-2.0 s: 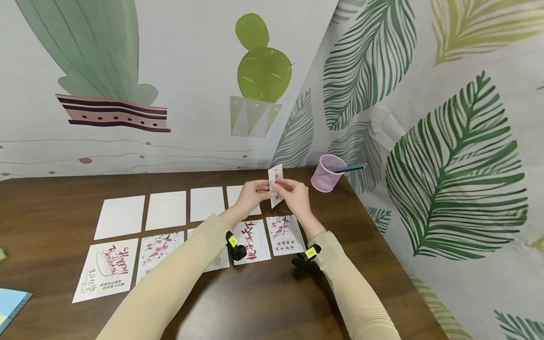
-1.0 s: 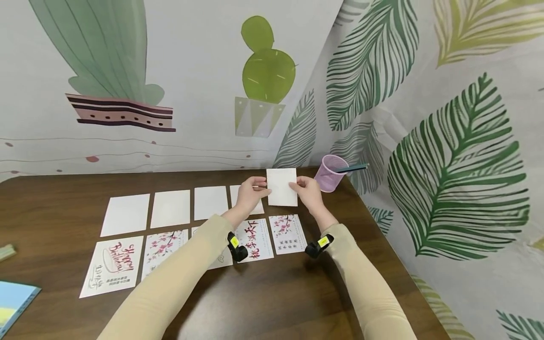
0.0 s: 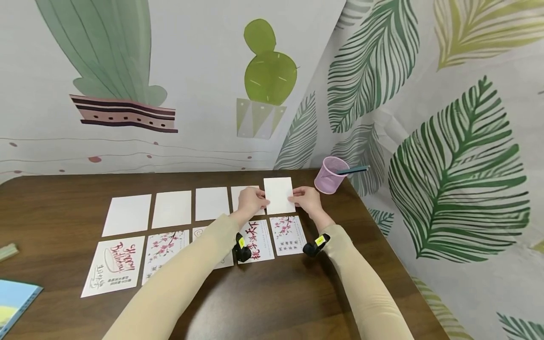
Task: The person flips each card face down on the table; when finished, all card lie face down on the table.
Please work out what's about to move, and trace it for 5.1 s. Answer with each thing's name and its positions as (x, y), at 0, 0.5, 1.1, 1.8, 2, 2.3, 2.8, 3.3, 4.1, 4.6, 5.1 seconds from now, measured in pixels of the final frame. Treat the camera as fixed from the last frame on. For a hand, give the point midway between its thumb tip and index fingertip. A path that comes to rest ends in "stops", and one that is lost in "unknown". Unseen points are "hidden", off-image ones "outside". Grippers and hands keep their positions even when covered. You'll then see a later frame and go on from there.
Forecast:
left hand: (268, 198) (270, 199) (271, 200) (230, 211) (203, 217) (154, 223) (106, 233) (101, 237) (99, 238) (101, 242) (97, 250)
right hand: (290, 196) (291, 197) (290, 199) (256, 198) (226, 208) (179, 232) (138, 252) (131, 256) (133, 256) (132, 250) (122, 254)

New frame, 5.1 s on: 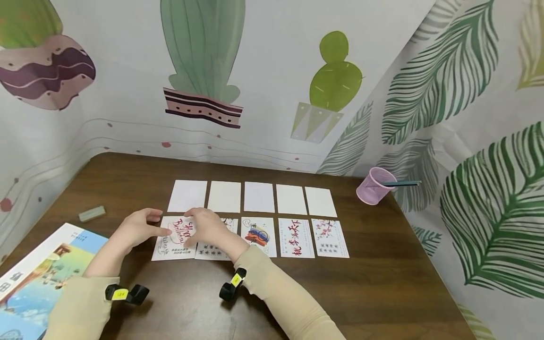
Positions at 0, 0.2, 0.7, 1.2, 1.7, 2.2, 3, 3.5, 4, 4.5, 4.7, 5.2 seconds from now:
Happy Birthday card: (176, 238) (176, 238) (176, 236) (176, 232) (178, 224) (182, 220) (178, 218) (174, 221) (176, 232) (175, 236) stops
left hand: (165, 224) (162, 226) (161, 221) (164, 220) (165, 212) (172, 209) (177, 208) (168, 213) (167, 223) stops
right hand: (184, 231) (184, 233) (181, 230) (191, 213) (185, 222) (188, 218) (177, 219) (191, 220) (196, 224) (195, 225) (197, 224) (199, 222)

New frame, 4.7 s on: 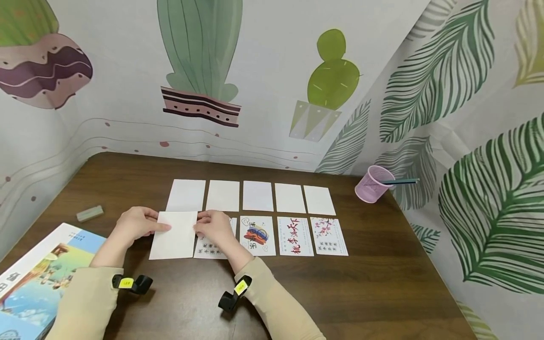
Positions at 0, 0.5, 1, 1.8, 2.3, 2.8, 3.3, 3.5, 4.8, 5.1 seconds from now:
pink blossom card: (213, 241) (213, 241) (213, 241) (213, 241) (213, 241) (216, 237) (217, 238) (218, 238) (217, 233) (215, 224)
left hand: (162, 225) (163, 226) (162, 226) (195, 220) (202, 214) (203, 217) (201, 217) (199, 217) (206, 224) (204, 216)
right hand: (195, 223) (198, 221) (195, 223) (228, 220) (237, 218) (228, 225) (227, 229) (227, 229) (225, 227) (226, 219)

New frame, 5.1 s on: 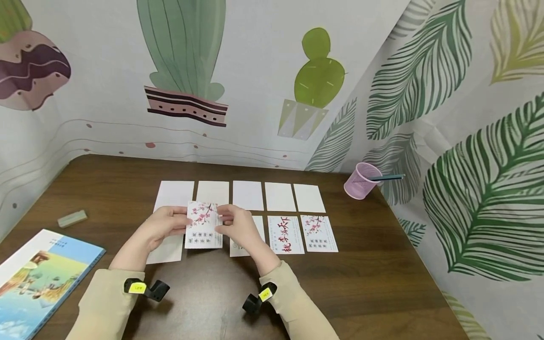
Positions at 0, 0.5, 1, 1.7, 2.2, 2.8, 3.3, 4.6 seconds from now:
pink blossom card: (204, 225) (209, 215) (212, 216) (216, 218) (207, 230) (207, 234) (207, 234) (210, 240)
left hand: (193, 218) (202, 208) (216, 214) (194, 203) (193, 216) (192, 223) (192, 223) (221, 223)
right hand: (215, 220) (210, 208) (212, 207) (233, 208) (224, 218) (225, 223) (225, 222) (252, 217)

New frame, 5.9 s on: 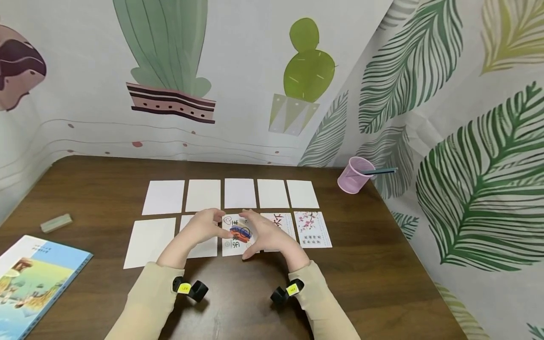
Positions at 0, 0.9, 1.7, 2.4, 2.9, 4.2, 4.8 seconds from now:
card with colorful cake drawing: (241, 234) (241, 234) (240, 232) (241, 228) (234, 208) (241, 213) (241, 226)
left hand: (229, 226) (227, 220) (224, 212) (229, 221) (222, 202) (240, 204) (229, 212)
right hand: (241, 235) (240, 233) (239, 224) (242, 217) (238, 207) (253, 203) (254, 216)

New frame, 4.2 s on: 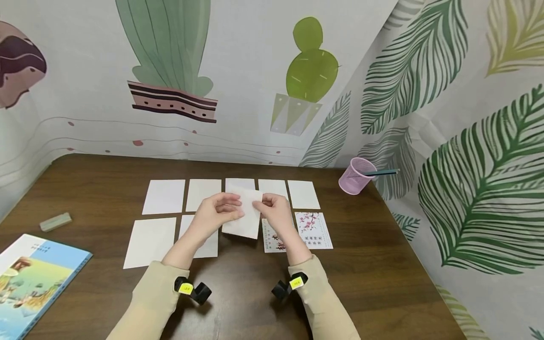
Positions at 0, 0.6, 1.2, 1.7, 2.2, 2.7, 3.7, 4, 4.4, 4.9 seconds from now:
card with colorful cake drawing: (242, 213) (242, 226) (242, 230) (241, 232) stops
left hand: (241, 205) (229, 212) (228, 218) (226, 222) (228, 219) (243, 223) (273, 227) stops
right hand: (254, 203) (256, 216) (258, 218) (256, 220) (259, 217) (274, 215) (293, 222) (291, 220) (288, 222) (288, 223)

